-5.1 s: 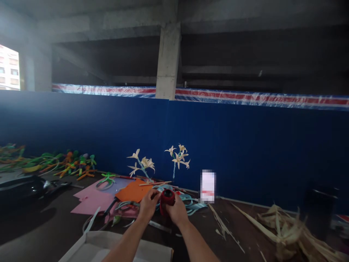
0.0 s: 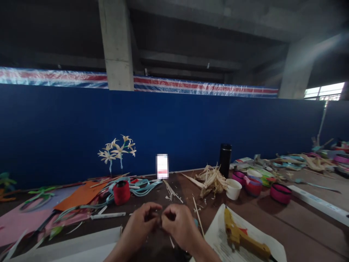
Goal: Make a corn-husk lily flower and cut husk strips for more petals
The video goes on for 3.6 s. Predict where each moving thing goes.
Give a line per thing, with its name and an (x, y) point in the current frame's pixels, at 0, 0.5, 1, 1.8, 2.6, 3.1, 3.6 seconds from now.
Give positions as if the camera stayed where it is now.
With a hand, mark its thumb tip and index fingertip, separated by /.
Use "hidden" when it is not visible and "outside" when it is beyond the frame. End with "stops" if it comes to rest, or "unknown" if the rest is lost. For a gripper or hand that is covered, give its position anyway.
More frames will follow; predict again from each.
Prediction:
thin craft wire: (162, 211) (163, 216) (164, 213) (163, 221) (165, 220) (163, 214) (164, 221)
left hand: (160, 219)/(161, 210) (164, 218)/(163, 212) (163, 212)/(161, 209) (159, 230)/(163, 221) (162, 225)/(165, 221) (162, 218)/(161, 215) (165, 223)/(164, 220)
right hand: (164, 221)/(162, 225) (167, 217)/(164, 223) (164, 210)/(161, 215) (167, 225)/(165, 232) (167, 221)/(165, 228) (165, 211)/(161, 218) (167, 223)/(164, 226)

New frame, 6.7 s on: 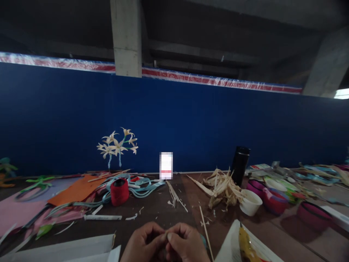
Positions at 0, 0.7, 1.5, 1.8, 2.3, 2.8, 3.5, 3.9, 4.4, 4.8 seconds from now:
thin craft wire: (166, 234) (163, 231) (164, 231) (164, 232) (156, 232) (161, 222) (164, 227) (163, 226) (163, 231) (163, 235)
left hand: (169, 232)/(165, 239) (165, 231)/(162, 238) (167, 229)/(163, 241) (167, 230)/(162, 240) (154, 220)/(160, 232) (157, 221)/(161, 227) (164, 224)/(162, 238) (163, 224)/(161, 239) (165, 229)/(162, 241) (167, 231)/(162, 242)

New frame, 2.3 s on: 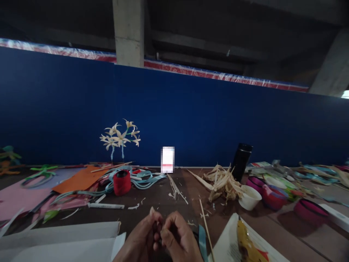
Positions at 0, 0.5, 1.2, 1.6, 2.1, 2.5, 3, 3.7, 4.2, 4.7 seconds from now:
thin craft wire: (159, 221) (164, 212) (166, 216) (166, 216) (165, 220) (166, 224) (165, 231) (168, 222) (164, 213) (171, 210)
left hand: (157, 210)/(162, 221) (160, 211)/(163, 217) (167, 214)/(164, 227) (166, 214)/(164, 228) (168, 218)/(164, 230) (169, 220)/(164, 230) (171, 229)/(162, 239) (163, 219)/(164, 231) (160, 212)/(162, 222) (162, 212)/(163, 223)
right hand: (165, 228)/(167, 234) (174, 214)/(171, 208) (167, 218)/(166, 225) (168, 217)/(165, 224) (167, 218)/(171, 227) (168, 223)/(172, 231) (171, 232)/(171, 238) (175, 222)/(176, 219) (177, 214)/(171, 213) (184, 208)/(183, 214)

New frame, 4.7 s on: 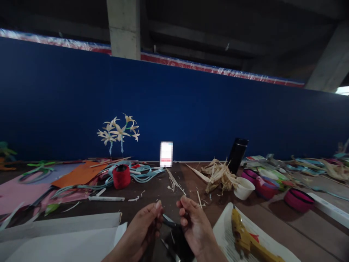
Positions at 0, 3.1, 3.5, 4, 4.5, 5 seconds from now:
thin craft wire: (170, 200) (166, 213) (166, 208) (163, 198) (161, 207) (162, 212)
left hand: (161, 202)/(163, 212) (164, 214)/(168, 211) (163, 205)/(165, 204) (159, 201)/(159, 212) (164, 208)/(162, 217) (167, 211)/(163, 217)

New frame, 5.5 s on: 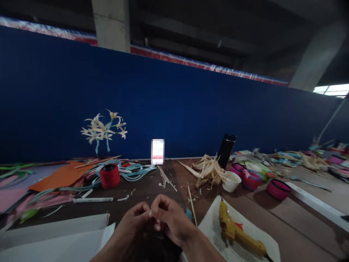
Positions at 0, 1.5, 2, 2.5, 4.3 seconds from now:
thin craft wire: (151, 213) (152, 203) (155, 208) (152, 204) (149, 202)
left hand: (154, 209)/(148, 217) (150, 203)/(149, 204) (154, 209)/(152, 212) (152, 205)/(149, 207) unknown
right hand: (153, 211)/(157, 212) (153, 202)/(152, 208) (154, 206)/(156, 213) (156, 202)/(155, 208) (154, 203)/(149, 209)

